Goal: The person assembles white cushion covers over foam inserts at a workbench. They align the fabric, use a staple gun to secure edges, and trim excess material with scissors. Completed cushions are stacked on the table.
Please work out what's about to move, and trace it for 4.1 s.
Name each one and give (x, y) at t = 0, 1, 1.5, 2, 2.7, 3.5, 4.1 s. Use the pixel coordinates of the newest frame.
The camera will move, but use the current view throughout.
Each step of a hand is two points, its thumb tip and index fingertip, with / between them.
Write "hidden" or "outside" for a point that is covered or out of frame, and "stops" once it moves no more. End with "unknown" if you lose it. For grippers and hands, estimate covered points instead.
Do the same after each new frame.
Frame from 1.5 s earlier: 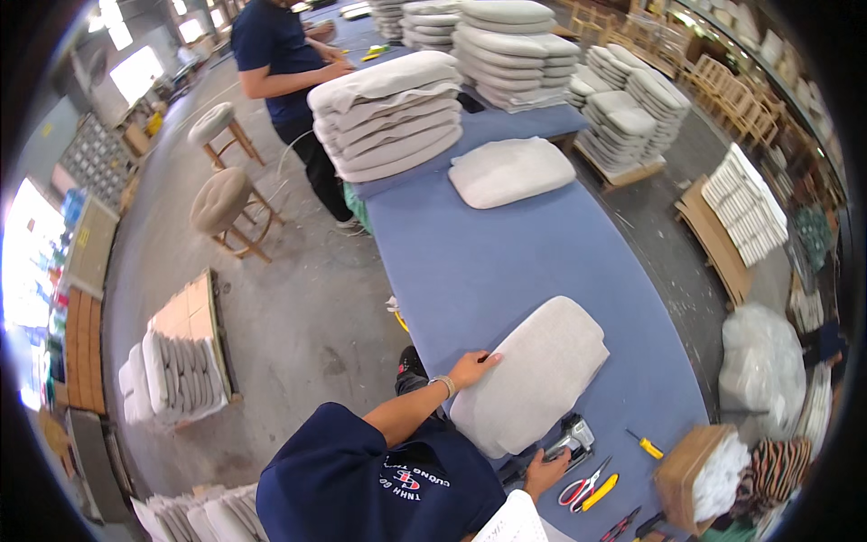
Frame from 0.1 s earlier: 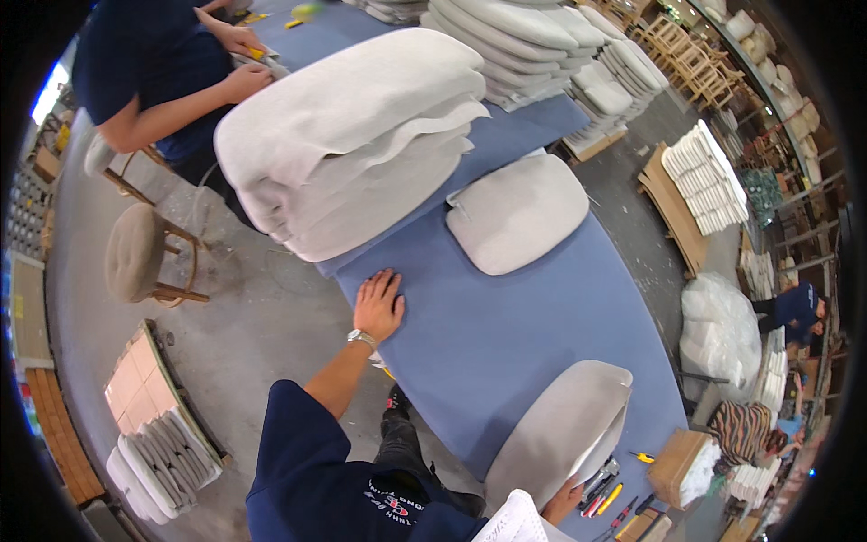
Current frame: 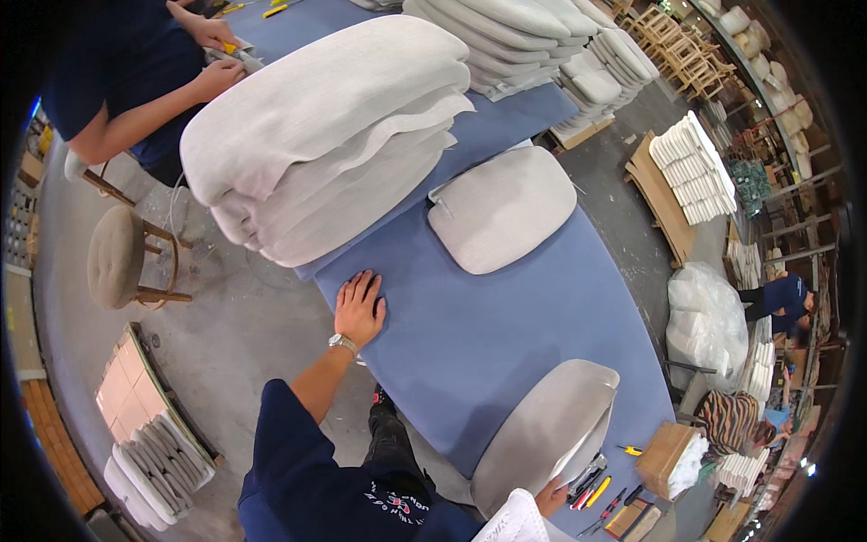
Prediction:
light grey fabric-covered cushion: (546, 434) (521, 412) (522, 394) (531, 402) (552, 420) (552, 437) (541, 428)
left hand: (381, 301)/(377, 278) (379, 302)/(380, 275) (386, 293)/(382, 268) (396, 291)/(388, 265) (489, 350)/(484, 333) (575, 410)/(574, 401) (597, 396)/(601, 392)
right hand: (560, 477)/(558, 473) (536, 438)/(541, 431) (536, 409)/(528, 404) (552, 420)/(539, 414) (564, 439)/(540, 435) (606, 424)/(607, 426) (622, 407)/(614, 411)

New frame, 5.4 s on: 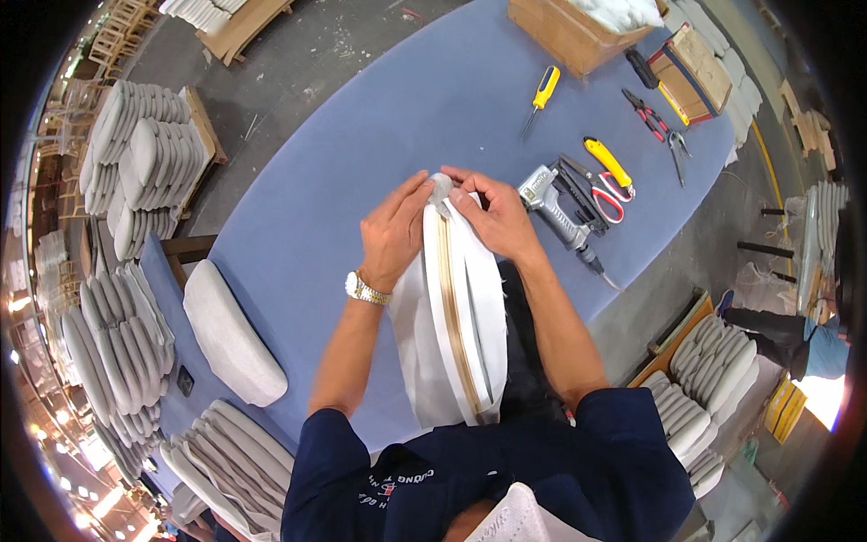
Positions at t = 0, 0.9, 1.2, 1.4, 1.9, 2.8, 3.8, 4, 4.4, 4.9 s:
light grey fabric-covered cushion: (451, 305) (450, 314) (453, 313) (455, 315) (466, 310) (481, 312) (478, 299) (478, 297) (478, 301) (469, 310)
left hand: (426, 196)/(428, 181) (431, 204)/(432, 191) (431, 202)/(432, 186) (437, 204)/(442, 185) (437, 191)/(439, 189) (467, 215)/(464, 219) (482, 199)/(485, 166) (481, 200)/(482, 166) (481, 203)/(481, 168) (462, 204)/(460, 170)
right hand: (453, 195)/(458, 198) (445, 182)/(449, 195) (448, 188)/(452, 190) (455, 190)/(461, 197) (451, 198)/(459, 209) (484, 260)/(495, 257) (531, 216)/(541, 205) (544, 231)/(560, 201) (542, 222)/(560, 190) (538, 222)/(557, 192)

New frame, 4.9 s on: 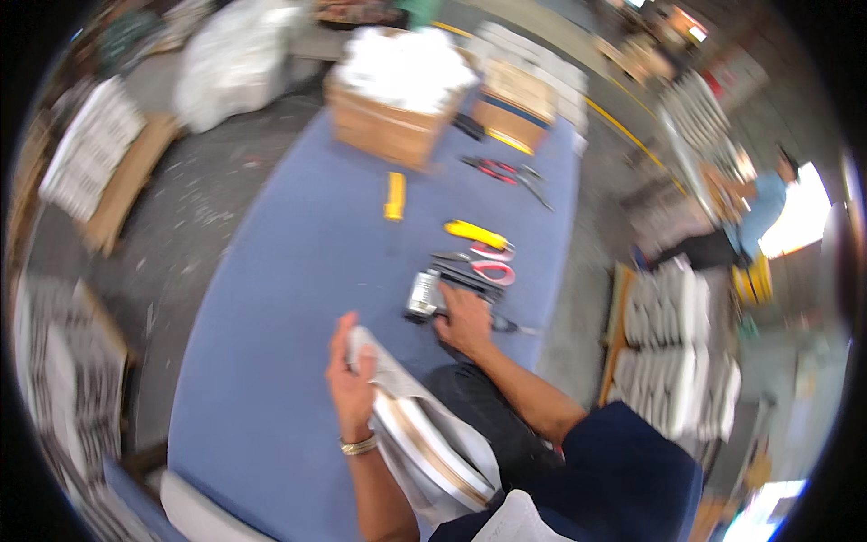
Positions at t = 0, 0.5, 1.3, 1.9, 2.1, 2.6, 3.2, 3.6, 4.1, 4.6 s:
light grey fabric-covered cushion: (423, 434) (418, 437) (419, 437) (419, 438) (422, 440) (426, 426) (420, 423) (413, 423) (410, 419) (405, 409)
silver pneumatic staple gun: (444, 294) (439, 301) (440, 301) (443, 299) (441, 296) (441, 289) (461, 306) (445, 340) (447, 347) (442, 337)
left hand: (366, 350)/(349, 320) (354, 348)/(337, 319) (355, 349)/(338, 321) (358, 349)/(344, 320) (360, 349)/(346, 319) (372, 343)/(356, 311) (382, 353)/(361, 315) (386, 360)/(359, 313) (390, 361)/(361, 313) (361, 323)/(371, 311)
right hand: (440, 319)/(442, 285) (433, 321)/(434, 286) (434, 320)/(436, 285) (437, 319)/(438, 284) (439, 318)/(439, 283) (444, 311)/(447, 282) (461, 345)/(437, 301) (453, 369)/(408, 322) (447, 369)/(405, 326) (437, 353)/(399, 318)

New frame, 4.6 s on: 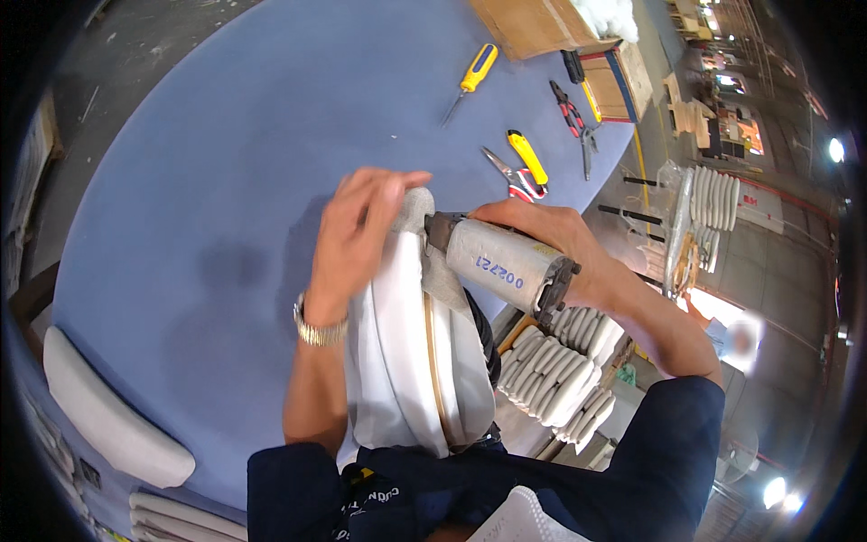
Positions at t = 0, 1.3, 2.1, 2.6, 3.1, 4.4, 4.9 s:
light grey fabric-covered cushion: (417, 332) (390, 319) (387, 320) (390, 335) (364, 462) outside outside
silver pneumatic staple gun: (501, 264) (496, 270) (502, 266) (468, 257) (491, 257) (468, 338) (468, 338)
left hand: (414, 195)/(418, 182) (408, 155)/(417, 212) (398, 161)/(397, 192) (387, 152)/(398, 199) (195, 299)/(281, 332) outside outside
right hand: (497, 284)/(476, 218) (493, 287)/(456, 218) (479, 274)/(449, 209) (475, 271)/(447, 214) (448, 238)/(450, 191) (393, 349)/(377, 332) (394, 355)/(387, 340)

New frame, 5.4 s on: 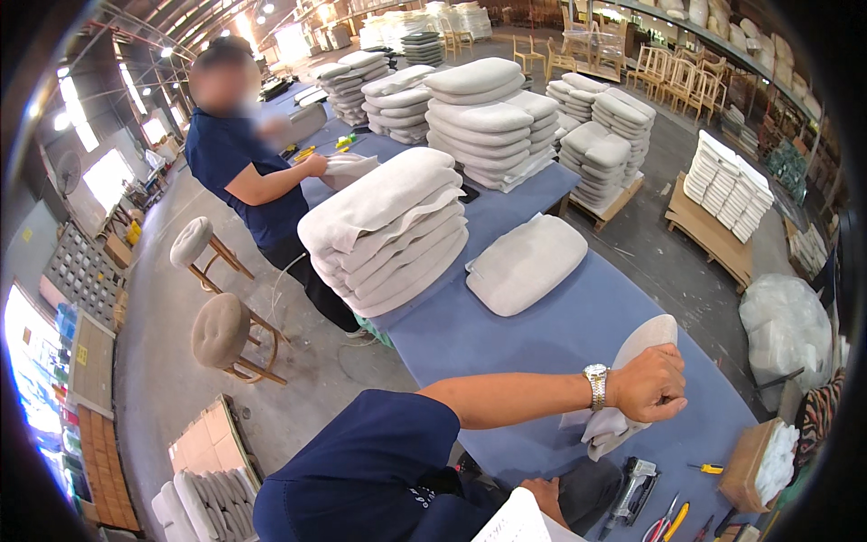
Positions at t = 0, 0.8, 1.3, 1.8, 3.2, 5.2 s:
light grey fabric-covered cushion: (633, 392) (648, 391) (650, 389) (648, 385) (551, 407) (531, 422)
right hand: (517, 497)/(522, 495) (524, 509)/(531, 505) (524, 509)/(529, 502) (520, 501)/(524, 498) (589, 489)/(602, 483) (589, 488)/(602, 481)

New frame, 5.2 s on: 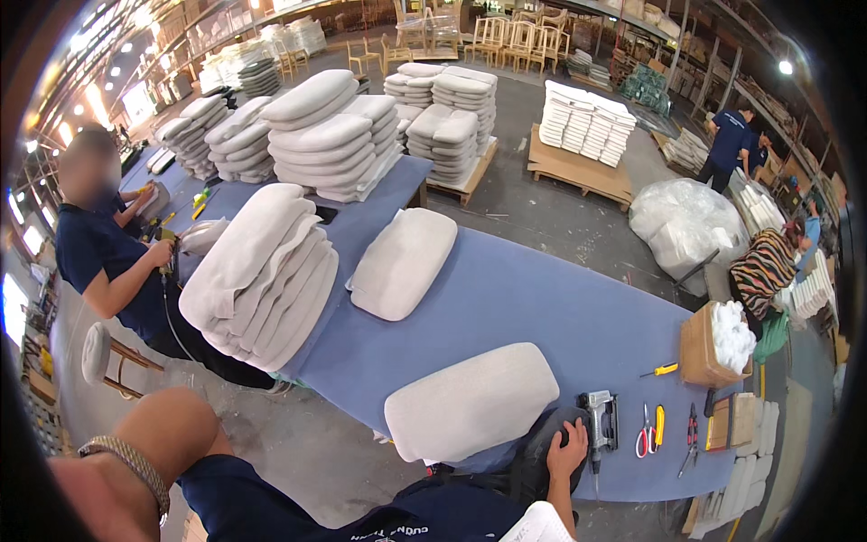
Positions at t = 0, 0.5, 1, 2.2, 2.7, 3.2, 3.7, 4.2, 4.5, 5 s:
light grey fabric-covered cushion: (470, 402) (470, 402) (470, 402) (470, 402) (469, 399) (463, 397) (456, 376) (458, 379) stops
right hand: (560, 438)/(570, 426) (557, 438)/(567, 427) (565, 437)/(574, 426) (602, 407)/(607, 406) (548, 357)/(559, 360) (545, 350)/(555, 357) (512, 330)/(519, 330) (513, 334)/(517, 337) (505, 335)/(510, 336) (501, 325)/(506, 326)

